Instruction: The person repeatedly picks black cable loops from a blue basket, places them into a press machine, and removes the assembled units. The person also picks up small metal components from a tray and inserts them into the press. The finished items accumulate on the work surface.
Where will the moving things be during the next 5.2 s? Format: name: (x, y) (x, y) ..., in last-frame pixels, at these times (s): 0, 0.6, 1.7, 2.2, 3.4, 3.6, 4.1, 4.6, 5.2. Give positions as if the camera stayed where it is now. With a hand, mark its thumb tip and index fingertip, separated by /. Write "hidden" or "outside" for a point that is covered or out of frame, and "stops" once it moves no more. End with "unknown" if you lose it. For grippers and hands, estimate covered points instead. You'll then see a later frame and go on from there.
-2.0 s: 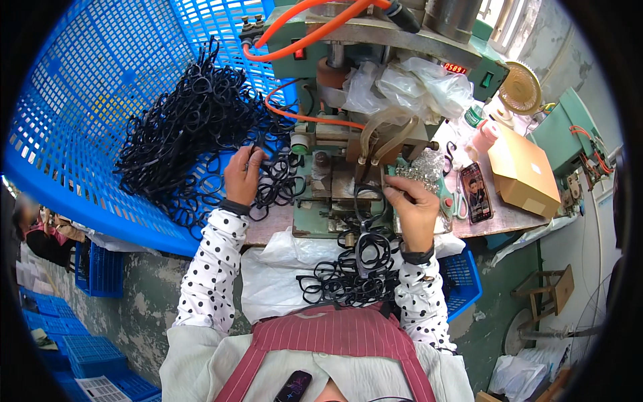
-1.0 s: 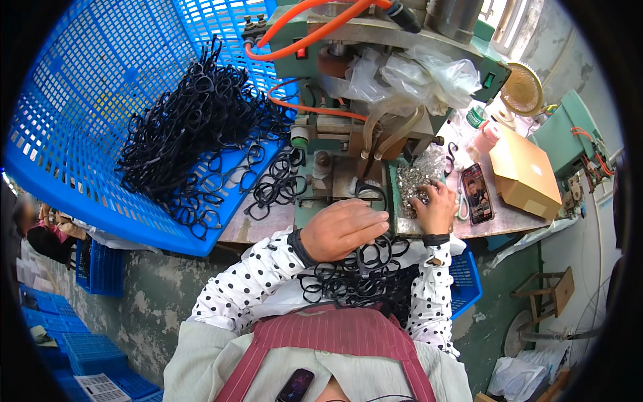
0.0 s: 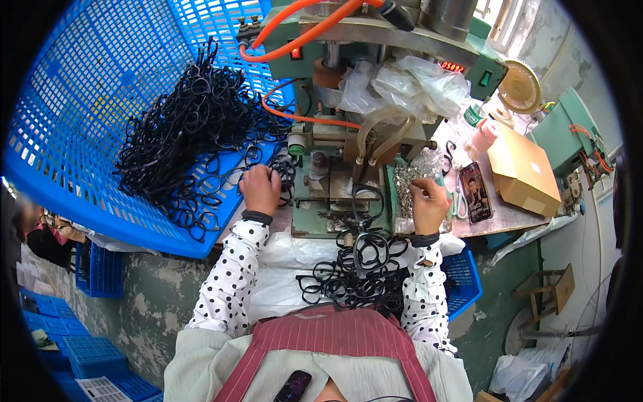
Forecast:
black eyeglass frame: (271, 171) (295, 192) (369, 228) (369, 228) hidden hidden hidden hidden hidden
black eyeglass frame: hidden hidden hidden (282, 164) (367, 257) (356, 250) (298, 137) (370, 227) (368, 227)
left hand: (276, 174)/(268, 174) (297, 189)/(291, 181) (363, 239)/(381, 228) (281, 172)/(288, 164) (365, 255)/(378, 246) (353, 241)/(367, 234) (297, 143)/(306, 133) (357, 237)/(385, 227) (307, 202)/(306, 190)
right hand: (412, 188)/(414, 183) (374, 191)/(376, 174) (419, 191)/(423, 188) (426, 189)/(426, 185) (361, 176)/(385, 153) (361, 173)/(384, 148) (358, 179)/(382, 151) (429, 191)/(438, 185) (432, 192)/(432, 191)

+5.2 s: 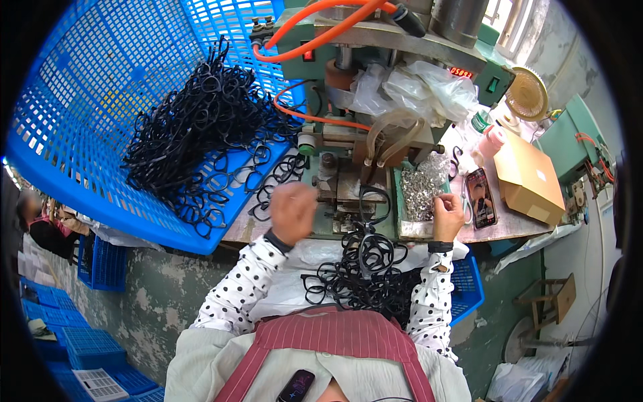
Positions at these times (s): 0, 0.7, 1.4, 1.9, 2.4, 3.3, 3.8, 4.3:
black eyeglass frame: hidden (280, 165) (373, 246) (375, 228) (376, 229) (376, 229) (371, 227) hidden
black eyeglass frame: hidden hidden hidden hidden hidden (281, 184) (298, 179) (376, 230)
left hand: (315, 203)/(314, 190) (283, 173)/(278, 169) (371, 251)/(388, 242) (365, 242)/(391, 233) (345, 238)/(347, 213) (286, 184)/(281, 182) (295, 184)/(295, 177) (371, 239)/(390, 229)
right hand: (438, 197)/(438, 196) (422, 192)/(423, 187) (370, 183)/(392, 159) (425, 192)/(433, 185) (418, 199)/(424, 195) (408, 188)/(410, 182) (374, 188)/(391, 164) (432, 187)/(443, 179)

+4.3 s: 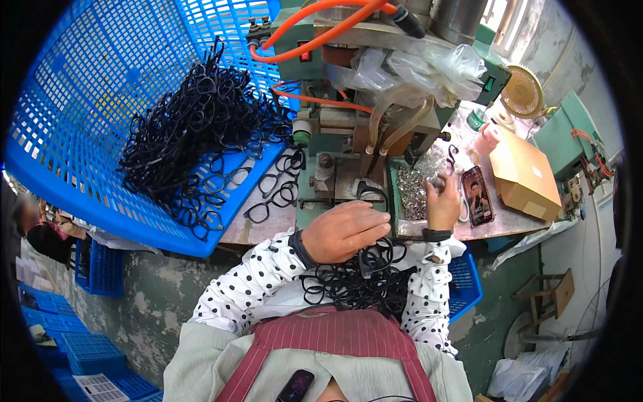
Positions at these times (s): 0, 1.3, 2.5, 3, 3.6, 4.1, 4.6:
black eyeglass frame: hidden (233, 162) (316, 138) (366, 229) (374, 229) stops
bunch of black eyeglass frames: hidden hidden hidden hidden (275, 129) (275, 121) (282, 176)
left hand: (368, 238)/(387, 228) (237, 161)/(236, 165) (315, 147)/(312, 138) (360, 237)/(377, 226) (369, 242)/(386, 230) (287, 135)/(275, 131) (267, 176)/(268, 166)
right hand: (428, 185)/(438, 177) (437, 194)/(438, 189) (365, 182)/(384, 168) (374, 180)/(398, 157) (421, 195)/(425, 193) (421, 199)/(423, 194) (426, 194)/(428, 191)

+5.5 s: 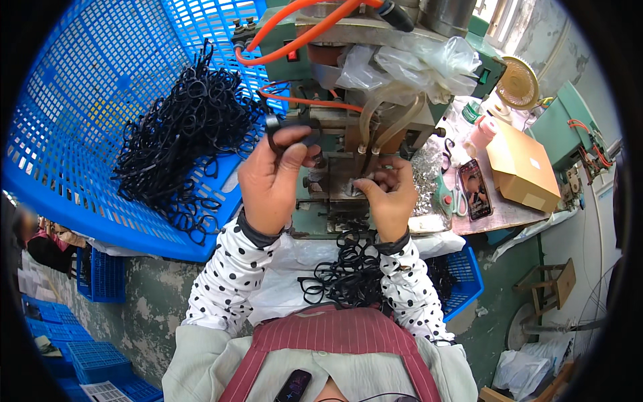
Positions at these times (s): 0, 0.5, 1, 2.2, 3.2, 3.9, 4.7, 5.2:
black eyeglass frame: (291, 134) (367, 230) (371, 231) (363, 230) hidden hidden hidden hidden
black eyeglass frame: hidden hidden hidden (260, 172) (314, 138) (369, 232) stops
black eyeglass frame: hidden hidden hidden hidden hidden hidden (278, 174) (267, 161)
left hand: (301, 146)/(304, 135) (362, 240)/(383, 230) (369, 243)/(385, 230) (265, 183)/(264, 180) (302, 151)/(303, 143) (363, 239)/(378, 228) (282, 187)/(277, 184) (276, 165)/(274, 165)
right hand: (359, 180)/(378, 162) (408, 170)/(423, 158) (420, 190)/(424, 189) (407, 187)/(410, 180) (357, 181)/(378, 156) (425, 197)/(432, 191) (426, 189)/(429, 186) (402, 186)/(402, 177)

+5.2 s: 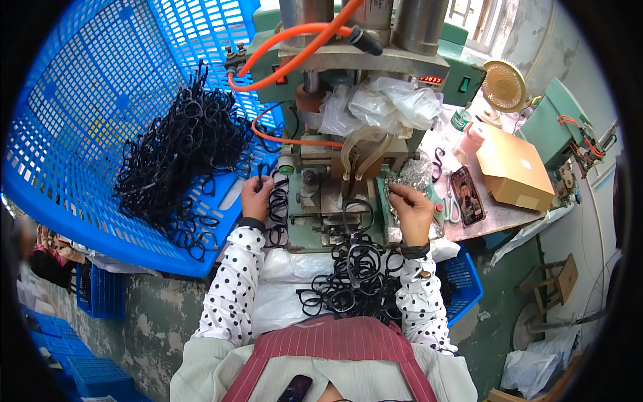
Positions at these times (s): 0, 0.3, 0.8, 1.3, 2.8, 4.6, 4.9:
black eyeglass frame: (262, 178) (261, 173) (317, 228) (362, 239) (361, 240) hidden hidden
black eyeglass frame: hidden hidden hidden hidden (271, 197) (363, 241) (363, 241)
left hand: (271, 182)/(268, 182) (265, 179)/(265, 175) (314, 220)/(321, 207) (352, 250)/(372, 238) (279, 211)/(274, 205) (286, 207)/(291, 198) (273, 208)/(284, 196)
right hand: (391, 197)/(391, 188) (366, 201)/(366, 188) (351, 192)/(371, 170) (397, 179)/(412, 168) (400, 196)/(400, 186) (415, 197)/(418, 196) (416, 198)/(418, 195)

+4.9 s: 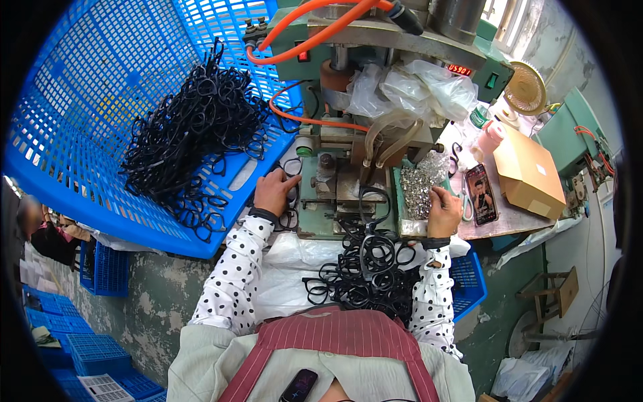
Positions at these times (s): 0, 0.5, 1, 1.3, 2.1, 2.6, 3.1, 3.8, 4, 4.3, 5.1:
black eyeglass frame: (288, 173) (275, 165) (337, 217) (372, 231) (377, 231) (377, 231) (377, 231) hidden hidden hidden hidden
black eyeglass frame: hidden hidden hidden hidden hidden (279, 175) (292, 177) (374, 229) stops
left hand: (285, 191)/(296, 180) (277, 173)/(272, 171) (338, 218)/(347, 205) (365, 241)/(382, 231) (319, 211)/(318, 205) (286, 179)/(277, 180) (288, 181)/(286, 173) (365, 242)/(385, 234) (363, 237)/(386, 230) (368, 241)/(387, 230) (271, 187)/(276, 185)
right hand: (432, 193)/(434, 189) (408, 191)/(409, 181) (371, 185)/(389, 165) (389, 178)/(408, 156) (422, 198)/(426, 195) (433, 191)/(435, 187) (404, 187)/(406, 178) (401, 178)/(419, 159) (428, 195)/(436, 186) (424, 195)/(428, 192) (430, 192)/(432, 189)

